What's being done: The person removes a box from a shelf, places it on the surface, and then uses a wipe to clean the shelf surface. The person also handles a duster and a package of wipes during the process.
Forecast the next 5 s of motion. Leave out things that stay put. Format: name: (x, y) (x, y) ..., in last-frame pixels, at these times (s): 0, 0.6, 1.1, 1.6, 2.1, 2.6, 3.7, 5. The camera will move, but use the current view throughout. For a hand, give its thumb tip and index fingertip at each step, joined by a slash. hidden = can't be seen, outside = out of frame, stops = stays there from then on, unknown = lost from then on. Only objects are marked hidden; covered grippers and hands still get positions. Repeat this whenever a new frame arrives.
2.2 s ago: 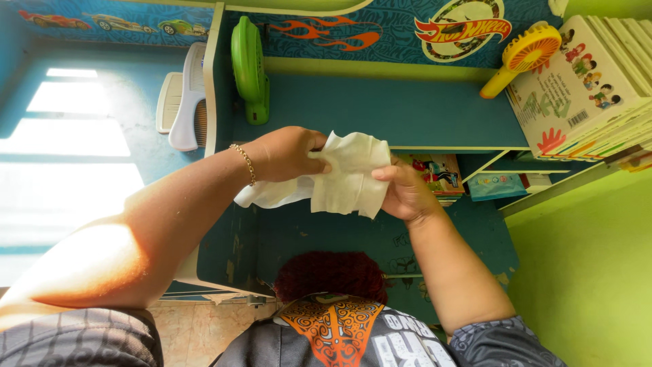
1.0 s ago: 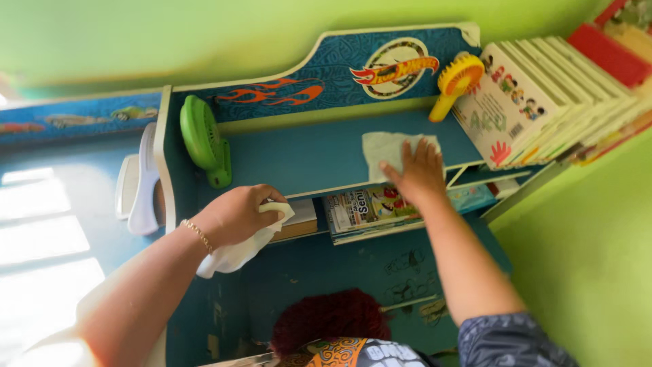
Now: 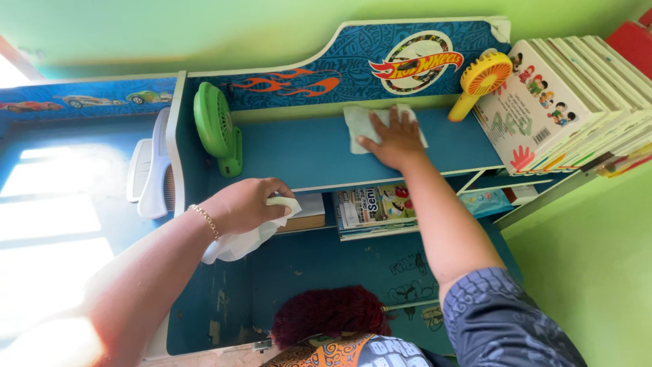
single white wipe: (377, 125) (305, 138) (292, 157) (271, 130) (268, 162) (300, 143) (199, 79) (239, 125)
bunch of white wipes: (253, 234) (260, 235) (257, 240) (259, 244) (264, 254) (176, 117) hidden hidden
left hand: (288, 213)/(288, 200) (294, 226)/(296, 206) (287, 239)/(296, 217) (289, 245)/(297, 218) (295, 248)/(294, 225) (144, 78)/(134, 69) (194, 117)/(194, 109) (210, 117)/(195, 93)
right hand: (359, 139)/(372, 112) (279, 163)/(284, 122) (294, 187)/(287, 148) (259, 154)/(258, 122) (273, 196)/(256, 162) (322, 136)/(302, 130) (203, 99)/(210, 66) (218, 144)/(217, 124)

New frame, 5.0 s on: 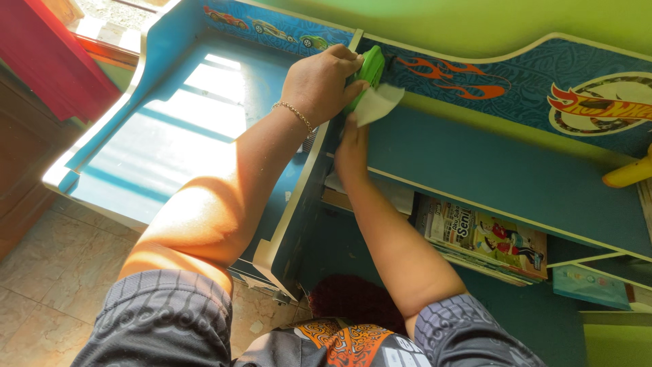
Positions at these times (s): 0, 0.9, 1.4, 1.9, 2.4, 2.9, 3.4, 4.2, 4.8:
single white wipe: (377, 103) (357, 33) (356, 64) (376, 143) outside (421, 53) (563, 83) (538, 174) (395, 134)
left hand: (364, 86)/(361, 60) (358, 96)/(353, 72) (338, 76)/(336, 52) (360, 104)/(366, 68) (354, 106)/(358, 69) (355, 107)/(360, 68) (357, 105)/(361, 67) (355, 111)/(360, 72) (359, 104)/(363, 66)
right hand: (354, 112)/(355, 95) (363, 49)/(368, 53) (347, 102)/(351, 65) (394, 155)/(380, 151) outside (404, 104)/(413, 65) (503, 131)/(543, 94) (477, 167)/(515, 150) (351, 158)/(367, 124)

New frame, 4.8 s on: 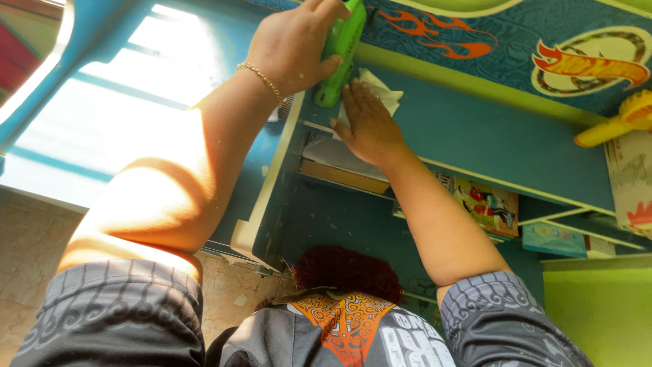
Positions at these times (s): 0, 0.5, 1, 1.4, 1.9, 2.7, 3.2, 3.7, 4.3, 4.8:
single white wipe: (377, 95) (519, 180) (563, 199) outside (636, 253) (511, 157) (287, 121) (158, 45) (106, 9) (38, 185)
bunch of white wipes: hidden hidden hidden (318, 99) (358, 221) (298, 284) (161, 268) (146, 233) (150, 224) (136, 241)
left hand: (338, 61)/(341, 14) (332, 88)/(337, 52) (314, 74)/(313, 30) (327, 123)/(334, 85) (366, 224)/(372, 191) (305, 274)/(311, 256) (168, 258)/(142, 215) (157, 224)/(128, 198) (163, 221)/(142, 193) (136, 236)/(100, 218)
right hand: (332, 122)/(347, 85) (449, 201)/(483, 156) (520, 206)/(530, 179) outside (580, 245)/(610, 233) (472, 172)/(483, 146) (301, 124)/(291, 86) (186, 86)/(189, 53) (135, 60)/(143, 14) (163, 219)/(116, 160)

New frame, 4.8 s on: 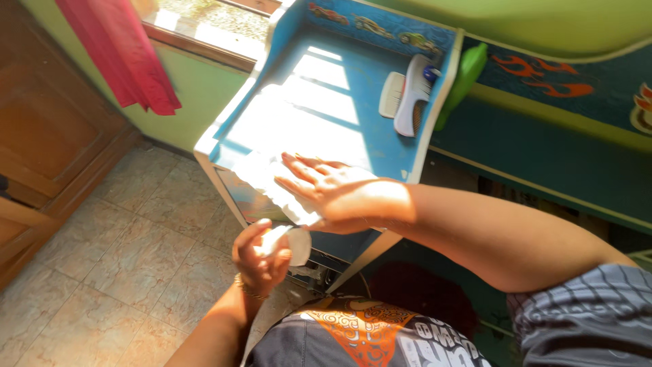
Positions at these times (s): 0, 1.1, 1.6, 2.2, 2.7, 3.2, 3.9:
single white wipe: (273, 183) (433, 297) (511, 293) (531, 305) (547, 290) (611, 304) (611, 304)
bunch of white wipes: (287, 245) (261, 233) (439, 296) (499, 281) (491, 281) (504, 283) (526, 281)
left hand: (285, 240)/(262, 222) (256, 212)/(233, 204) (420, 276)/(435, 247) (502, 257)/(488, 245) (486, 253)/(482, 250) (486, 248)/(485, 248) (530, 277)/(519, 268)
right hand: (315, 225)/(281, 172) (383, 278)/(378, 272) (520, 307)/(515, 302) (525, 302)/(520, 298) (546, 282)/(529, 275) (537, 268)/(529, 267) (563, 268)/(550, 260)

